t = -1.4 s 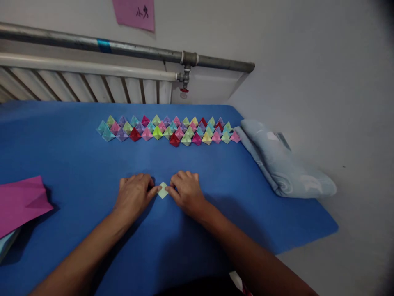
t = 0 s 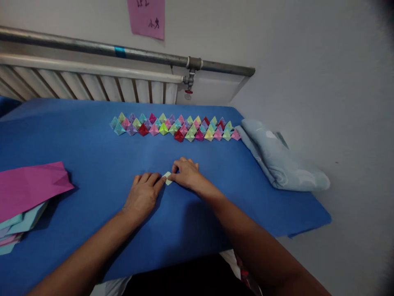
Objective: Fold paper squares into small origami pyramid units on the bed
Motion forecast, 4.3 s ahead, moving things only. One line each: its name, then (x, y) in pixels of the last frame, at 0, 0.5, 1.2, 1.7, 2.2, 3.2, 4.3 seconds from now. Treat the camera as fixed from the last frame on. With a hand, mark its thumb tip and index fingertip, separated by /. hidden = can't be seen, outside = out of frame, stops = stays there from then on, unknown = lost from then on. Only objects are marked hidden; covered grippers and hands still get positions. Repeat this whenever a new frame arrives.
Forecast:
light green origami paper: (168, 178) (169, 178) (170, 178) (167, 165) (169, 168) (167, 165) (169, 176)
left hand: (158, 183)/(167, 176) (154, 184)/(166, 178) (166, 177)/(169, 174) (168, 167)/(163, 160) (170, 168)/(167, 168) (166, 161)/(163, 164) (164, 182)/(169, 180)
right hand: (168, 175)/(173, 174) (173, 176)/(173, 174) (176, 166)/(177, 161) (167, 167)/(169, 161) (167, 168)/(171, 160) (169, 167)/(171, 170) (174, 178)/(171, 178)

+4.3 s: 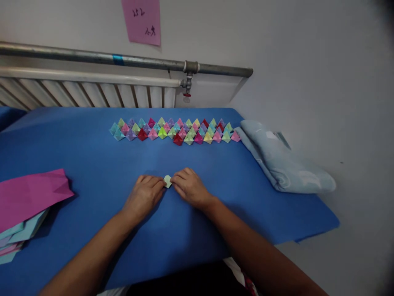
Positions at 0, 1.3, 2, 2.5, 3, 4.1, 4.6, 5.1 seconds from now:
left hand: (163, 188)/(167, 185) (165, 179)/(164, 183) (165, 177)/(161, 183) (165, 178)/(160, 181) (159, 184)/(164, 179) (158, 189)/(166, 181) stops
right hand: (172, 183)/(170, 183) (170, 177)/(174, 181) (170, 177)/(174, 181) (170, 177)/(174, 180) (168, 179)/(173, 180) (166, 178)/(172, 178) (170, 178)/(172, 178) (174, 178)/(172, 177)

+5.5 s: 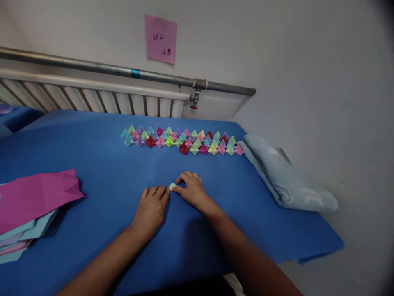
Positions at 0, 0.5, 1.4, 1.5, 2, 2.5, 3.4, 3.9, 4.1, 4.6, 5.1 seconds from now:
light green origami paper: (172, 187) (172, 185) (172, 186) (172, 188) (173, 186) (174, 188) (170, 172) (169, 173) (169, 173) (170, 170) (167, 170)
left hand: (162, 197)/(170, 189) (163, 196)/(170, 189) (164, 196)/(171, 190) (164, 196)/(170, 190) (163, 195)/(171, 190) (163, 178)/(169, 176) (167, 171)/(169, 170) (167, 172)/(169, 173) (167, 171)/(169, 173) (162, 168)/(164, 170) (166, 171)/(164, 169)
right hand: (173, 186)/(176, 184) (172, 187)/(176, 184) (172, 186)/(175, 183) (173, 187)/(176, 183) (179, 187)/(178, 183) (186, 185)/(181, 181) (174, 172)/(170, 169) (171, 172)/(168, 173) (171, 171)/(169, 174) (178, 168)/(175, 171) (174, 170)/(172, 172)

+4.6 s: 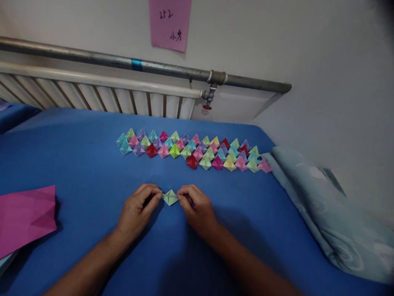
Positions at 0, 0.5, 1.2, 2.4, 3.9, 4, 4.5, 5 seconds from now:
light green origami paper: (171, 197) (166, 199) (162, 197) (163, 203) (166, 214) (168, 215) (167, 214) (159, 201)
left hand: (160, 194)/(163, 196) (164, 199)/(162, 194) (161, 191)/(157, 189) (161, 198)/(160, 196) (164, 205)/(168, 204) (165, 207)/(168, 203) (166, 206)/(167, 200) (159, 197)/(158, 191)
right hand: (181, 195)/(177, 199) (176, 200)/(172, 203) (175, 203)/(170, 207) (178, 203)/(171, 204) (169, 204)/(167, 206) (170, 204)/(167, 207) (168, 205)/(168, 203) (170, 214)/(165, 210)

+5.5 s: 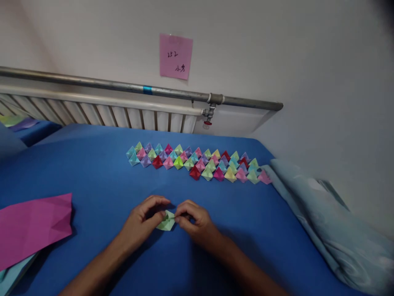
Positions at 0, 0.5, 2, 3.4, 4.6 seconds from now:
left hand: (165, 211)/(170, 205) (167, 217)/(169, 220) stops
right hand: (179, 218)/(176, 221) (178, 213)/(175, 211) (175, 213)/(175, 217) (175, 214)/(175, 218) (174, 220)/(172, 213)

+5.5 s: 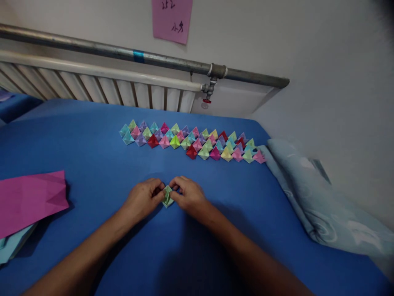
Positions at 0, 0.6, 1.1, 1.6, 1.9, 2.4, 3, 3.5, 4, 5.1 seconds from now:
left hand: (164, 190)/(163, 194) (161, 205)/(163, 204) (161, 206)/(164, 209) (165, 191)/(160, 198) (165, 191)/(161, 197) (163, 190)/(160, 196) (163, 192)/(162, 194) (153, 193)/(157, 195) (164, 193)/(160, 198) (161, 208)/(161, 212)
right hand: (171, 191)/(169, 190) (175, 207)/(170, 203) (174, 206)/(168, 205) (170, 192)/(171, 193) (170, 190)/(170, 193) (170, 191)/(170, 192) (180, 181)/(180, 183) (179, 206)/(174, 208) (175, 203)/(170, 202) (172, 209)/(169, 209)

